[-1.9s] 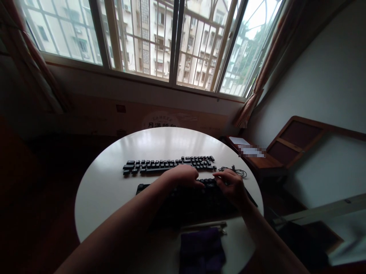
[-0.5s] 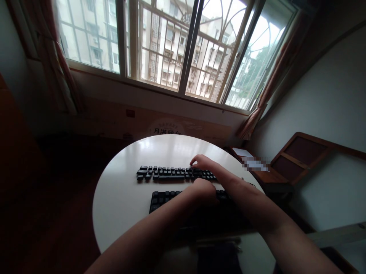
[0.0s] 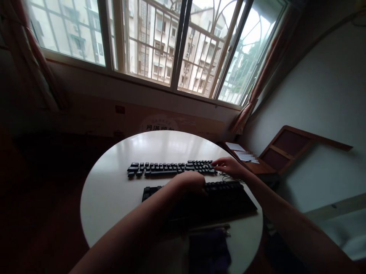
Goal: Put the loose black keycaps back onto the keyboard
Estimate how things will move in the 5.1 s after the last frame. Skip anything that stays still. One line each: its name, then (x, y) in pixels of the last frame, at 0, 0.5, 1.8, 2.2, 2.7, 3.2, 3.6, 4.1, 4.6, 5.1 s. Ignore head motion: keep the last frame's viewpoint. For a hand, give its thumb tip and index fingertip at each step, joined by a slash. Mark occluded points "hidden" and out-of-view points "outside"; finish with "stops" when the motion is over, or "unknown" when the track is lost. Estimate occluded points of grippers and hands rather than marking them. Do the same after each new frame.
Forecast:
black keycap: (213, 165) (213, 191) (212, 192) (211, 193) (213, 192) (216, 189) (214, 193) (213, 192) hidden hidden
left hand: (206, 197)/(199, 192) (199, 197)/(198, 192) (197, 196)/(197, 193) (205, 197)/(198, 193) (203, 202)/(198, 193) (203, 200)/(200, 193) (202, 200)/(200, 193) (203, 199)/(199, 193) (202, 198)/(199, 193) (208, 193)/(213, 193)
right hand: (213, 169)/(210, 166) (215, 195)/(212, 194) (215, 195)/(212, 198) (215, 197)/(212, 197) (216, 196)/(214, 196) (219, 191)/(216, 189) (216, 194)/(213, 193) (216, 194)/(214, 196) (219, 195)/(216, 196) (231, 183)/(223, 180)

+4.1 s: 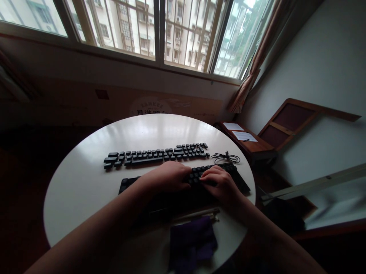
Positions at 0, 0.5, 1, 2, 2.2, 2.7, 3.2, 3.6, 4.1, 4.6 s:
black keycap: hidden hidden hidden (177, 148) (177, 148) (175, 147) (175, 146) (178, 121) (206, 174) (203, 176)
left hand: (188, 188)/(184, 181) (187, 186)/(184, 181) (193, 182)/(199, 180) (190, 189)/(197, 187) (190, 188)/(198, 187) (190, 190)/(197, 188) (189, 189)/(198, 187) (189, 189)/(199, 185) (189, 186)/(193, 187) (192, 173)/(181, 176)
right hand: (202, 181)/(200, 183) (206, 181)/(204, 183) (220, 169)/(211, 166) (180, 145)/(177, 144) (180, 147)/(177, 146) (176, 144)/(176, 144) (175, 146)/(175, 146) (178, 124)/(176, 123) (210, 176)/(204, 176) (207, 179)/(202, 180)

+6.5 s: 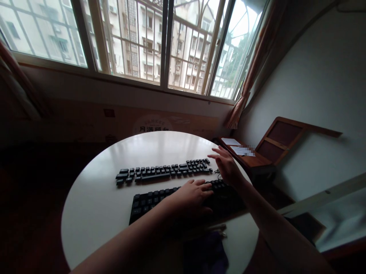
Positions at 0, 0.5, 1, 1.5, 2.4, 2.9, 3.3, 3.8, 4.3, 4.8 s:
black keycap: (188, 162) (188, 162) (188, 162) (188, 162) (192, 155) (217, 187) (216, 189) hidden hidden hidden
left hand: (212, 215)/(215, 195) (206, 213)/(216, 196) (211, 219)/(219, 195) (215, 222)/(220, 197) (214, 215)/(215, 196) stops
right hand: (216, 159)/(208, 157) (194, 159)/(188, 157) (195, 161)/(188, 162) (192, 158)/(186, 155) (195, 157)/(192, 155) (222, 191)/(217, 189) (221, 193)/(215, 191) (221, 207)/(214, 189) (222, 205)/(215, 191) (207, 167)/(203, 166)

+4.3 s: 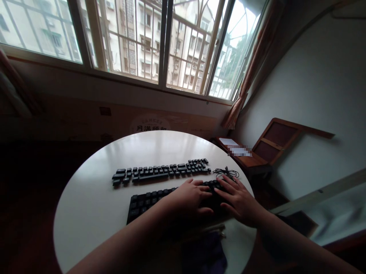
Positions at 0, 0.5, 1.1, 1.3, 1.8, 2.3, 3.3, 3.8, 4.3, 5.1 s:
black keycap: hidden (190, 161) (190, 161) (190, 161) (188, 157) (224, 180) (221, 186) (218, 188) (220, 189) (221, 190)
left hand: (212, 215)/(214, 198) (212, 215)/(213, 200) (212, 216)/(212, 200) (212, 216)/(211, 201) (212, 216)/(212, 201) (212, 209)/(212, 200) (211, 207)/(210, 200) stops
right hand: (221, 205)/(214, 191) (206, 167)/(202, 166) (193, 161)/(191, 159) (192, 161)/(190, 160) (190, 158)/(190, 157) (225, 181)/(222, 180) (225, 191)/(223, 191) (225, 191)/(224, 194) (225, 192)/(224, 194) (222, 192)/(222, 190)

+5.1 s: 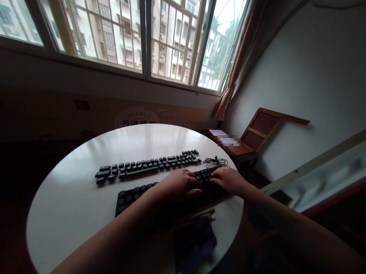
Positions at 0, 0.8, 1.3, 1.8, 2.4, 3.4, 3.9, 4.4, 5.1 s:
black keycap: hidden hidden hidden hidden hidden (183, 154) (181, 152) (179, 147) (213, 174)
right hand: (212, 180)/(211, 179) (212, 180)/(211, 179) (218, 185)/(210, 178) (215, 184)/(210, 169) (208, 195)/(203, 177) (186, 151)/(183, 151) (182, 152)/(180, 152) (181, 149)/(179, 148) (215, 178)/(212, 177)

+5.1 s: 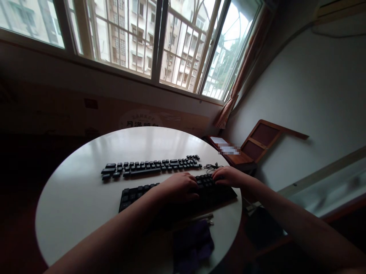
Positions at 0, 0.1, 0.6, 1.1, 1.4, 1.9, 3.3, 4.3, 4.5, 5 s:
black keycap: hidden hidden hidden hidden hidden hidden hidden (197, 156) (215, 171) (216, 178)
right hand: (215, 184)/(212, 183) (215, 184)/(212, 183) (216, 185)/(212, 184) (214, 187)/(211, 187) (215, 199)/(211, 183) (203, 191)/(202, 174) (197, 158)/(193, 154) (199, 157)/(196, 157) (217, 173)/(213, 172) (220, 183)/(215, 180)

